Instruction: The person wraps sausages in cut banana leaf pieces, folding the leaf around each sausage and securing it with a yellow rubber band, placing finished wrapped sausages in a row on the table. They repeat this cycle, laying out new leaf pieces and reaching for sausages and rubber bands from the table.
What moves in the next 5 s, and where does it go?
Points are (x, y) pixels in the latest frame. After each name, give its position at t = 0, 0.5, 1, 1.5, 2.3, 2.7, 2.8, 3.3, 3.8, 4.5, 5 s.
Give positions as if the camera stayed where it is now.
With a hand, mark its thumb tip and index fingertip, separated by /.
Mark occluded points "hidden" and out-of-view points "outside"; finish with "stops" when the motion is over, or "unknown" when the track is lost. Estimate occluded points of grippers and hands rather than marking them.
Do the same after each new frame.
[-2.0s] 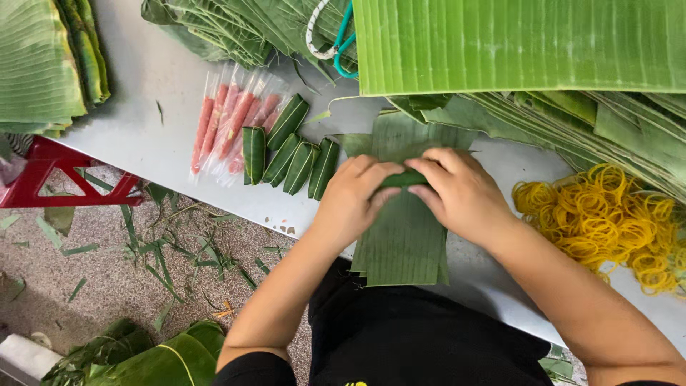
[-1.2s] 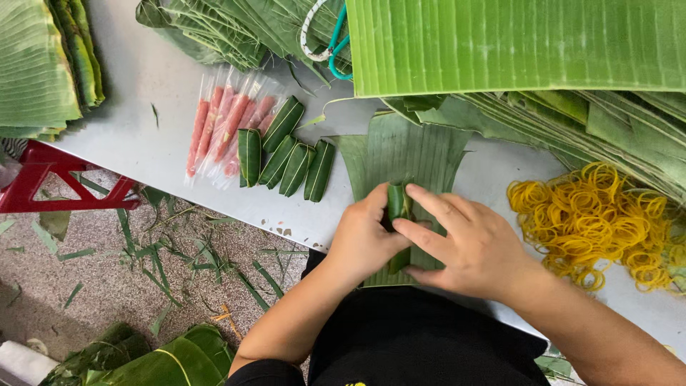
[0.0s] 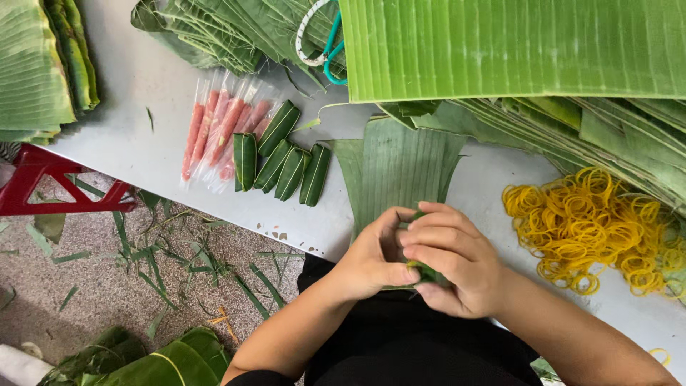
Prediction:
banana leaf roll: (422, 268) (426, 259) (429, 250) (433, 261) (435, 267) (403, 232) (378, 209) (336, 188) (401, 245) (384, 278) (266, 148)
large banana leaf: (514, 49) (514, 49) (514, 49) (514, 49) (514, 49) (514, 49) (514, 49) (514, 49) (514, 49) (514, 49) (507, 62)
yellow rubber band: hidden hidden hidden hidden hidden (411, 234) (397, 250) (383, 232) (437, 260) (410, 244) hidden
left hand: (413, 274)/(421, 216) (399, 263)/(442, 259) (411, 264)/(435, 227) (435, 290)/(426, 222) (426, 319)/(435, 218) (407, 274)/(392, 195) (397, 258)/(369, 175) (359, 231)/(354, 171) (426, 279)/(384, 204) (369, 307)/(386, 216) (284, 194)/(274, 160)
right hand: (413, 279)/(408, 252) (401, 281)/(406, 257) (437, 244)/(424, 233) (439, 245)/(429, 225) (481, 246)/(483, 234) (423, 257)/(422, 257) (410, 270)/(414, 271) (435, 310)/(412, 288) (430, 268)/(403, 244) (430, 218)/(417, 234) (462, 110)/(452, 121)

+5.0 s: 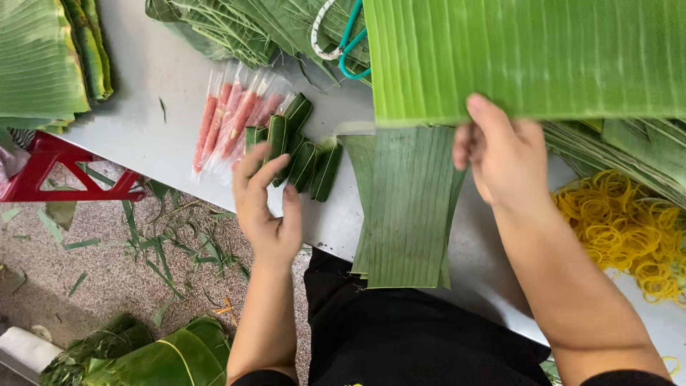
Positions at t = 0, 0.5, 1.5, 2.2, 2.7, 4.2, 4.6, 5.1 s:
banana leaf roll: (277, 142) (307, 142) stops
large banana leaf: (528, 60) (505, 107) (491, 106) (639, 37) (609, 45) stops
torn banana leaf wrapper: hidden hidden hidden (154, 203) (391, 257) (413, 199) stops
plastic-wrapped pink sausage: hidden hidden hidden hidden hidden (244, 143) (257, 148) (407, 233)
banana leaf roll: (254, 139) (254, 139) (254, 139) (254, 139) (254, 139) (294, 136) stops
left hand: (294, 188)/(285, 154) (383, 133)/(400, 129) (381, 133)/(395, 120) (150, 197)/(138, 169) (356, 187)/(398, 186) (270, 141)/(263, 129) (284, 172)/(276, 160) (366, 227)/(390, 231)
right hand: (477, 108)/(466, 119) (507, 189)/(497, 176) (558, 157)/(547, 129) (637, 32)/(571, 40) (430, 247)/(409, 237) (412, 258)/(388, 234) (394, 268)/(388, 224) (449, 240)/(442, 259)

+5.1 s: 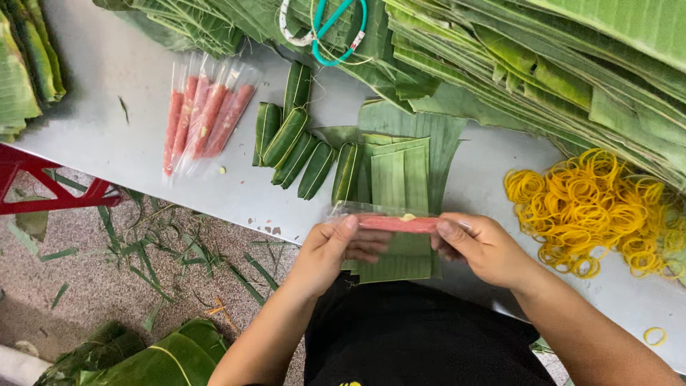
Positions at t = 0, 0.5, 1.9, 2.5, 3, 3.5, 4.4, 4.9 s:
torn banana leaf wrapper: (400, 193) (400, 193) (394, 214) (394, 207) (397, 208) (401, 201) (401, 183) (388, 222)
cut banana leaf sheet: (394, 265) (394, 265) (408, 265) (394, 225) (397, 220) (400, 205) (402, 184) hidden
left hand: (354, 220)/(379, 222) (383, 239)/(382, 228) (388, 282)/(386, 268) (391, 234)/(390, 216) (387, 228)/(389, 209) (393, 211)/(393, 190) (396, 200)/(389, 170) (409, 232)/(402, 196)
right hand: (439, 227)/(432, 246) (415, 240)/(418, 228) (416, 254)/(405, 227) (415, 245)/(406, 220) (418, 238)/(409, 217) (415, 214)/(407, 193) (416, 198)/(410, 166) (413, 237)/(407, 198)

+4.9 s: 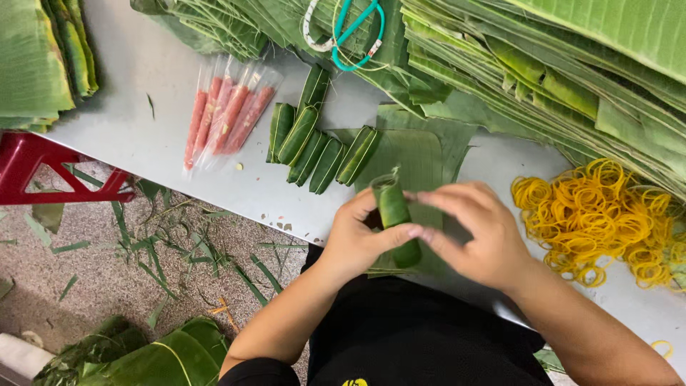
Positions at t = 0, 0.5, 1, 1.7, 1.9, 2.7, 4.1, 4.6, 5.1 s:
torn banana leaf wrapper: (397, 222) (425, 242) (422, 265) (430, 256) (431, 246) (436, 253) (404, 214) (343, 192) (413, 229)
yellow rubber band: hidden hidden hidden hidden hidden hidden (416, 247) (398, 235) (436, 255)
left hand: (416, 235)/(410, 200) (410, 296)/(411, 187) (420, 273)/(427, 213) (422, 291)/(418, 208) (418, 273)/(438, 219) (436, 291)/(416, 220) (409, 257)/(382, 175) (371, 238)/(334, 159) (426, 261)/(396, 186)
right hand: (420, 240)/(415, 202) (428, 278)/(420, 220) (416, 279)/(415, 253) (439, 232)/(429, 210) (445, 235)/(427, 223) (547, 188)/(557, 180) (427, 266)/(428, 259) (501, 282)/(455, 290) (429, 264)/(405, 237)

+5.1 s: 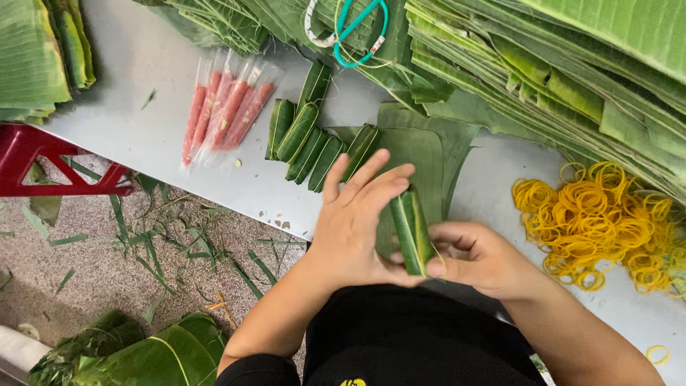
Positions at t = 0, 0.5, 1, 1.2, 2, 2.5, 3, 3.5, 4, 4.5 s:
large banana leaf: (617, 27) (617, 27) (617, 27) outside (470, 78) (462, 105) (540, 66) (610, 29) stops
torn banana leaf wrapper: (412, 231) (402, 279) (316, 140) (315, 141) (306, 143) stops
torn banana leaf strips: hidden hidden hidden hidden (277, 156) (292, 122) (299, 180) (426, 191) (439, 224) (400, 251)
yellow rubber band: (434, 255) (427, 272) hidden hidden hidden hidden hidden hidden hidden hidden
banana leaf roll: (307, 155) (307, 155) (298, 152) (296, 151) hidden hidden hidden (289, 145) stops
left hand: (424, 262)/(395, 186) (391, 326)/(421, 226) (340, 207)/(360, 174) (353, 178)/(365, 156) (242, 127)/(228, 113) (307, 172)/(368, 125) (251, 142)/(259, 134) (388, 220)/(396, 208) (414, 228)/(422, 218) (418, 228)/(424, 220)
right hand: (427, 264)/(404, 237) (436, 243)/(418, 253) (575, 71)/(572, 58) (614, 67)/(601, 47) (604, 158)/(591, 135) (542, 153)/(555, 116) (618, 110)/(597, 113) (528, 177)/(492, 110) (449, 208)/(440, 171) (427, 254)/(431, 219)

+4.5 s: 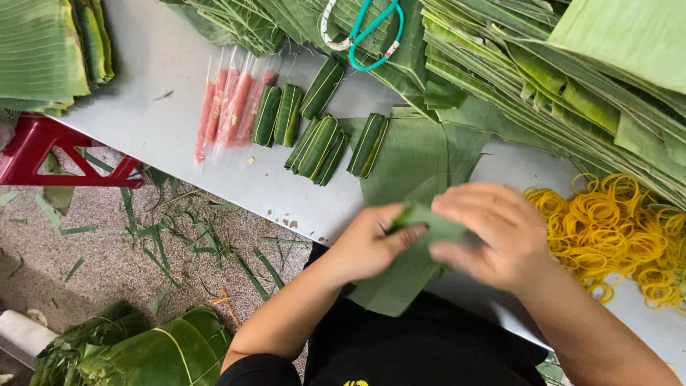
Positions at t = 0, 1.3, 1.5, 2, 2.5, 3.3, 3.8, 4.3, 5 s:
torn banana leaf strips: (405, 255) (406, 189) (406, 189) (406, 189) (406, 189) (405, 186) (402, 168) (403, 182) (415, 218)
plastic-wrapped pink sausage: (236, 107) (242, 102) (238, 115) (402, 225) (408, 221) hidden hidden hidden hidden
left hand: (425, 232)/(431, 225) (243, 116)/(232, 110) (266, 145)/(252, 123) (372, 222)/(378, 216) (395, 244)/(394, 222) (398, 215)/(396, 201) (389, 191)/(393, 172) (405, 251)/(424, 236) (404, 220)/(403, 210)
right hand: (433, 259)/(438, 225) (405, 245)/(385, 229) (398, 256)/(389, 221) (432, 230)/(437, 238) (425, 242)/(424, 220) (422, 217)/(419, 197) (421, 192)/(413, 170) (430, 202)/(416, 177) (429, 238)/(430, 213)

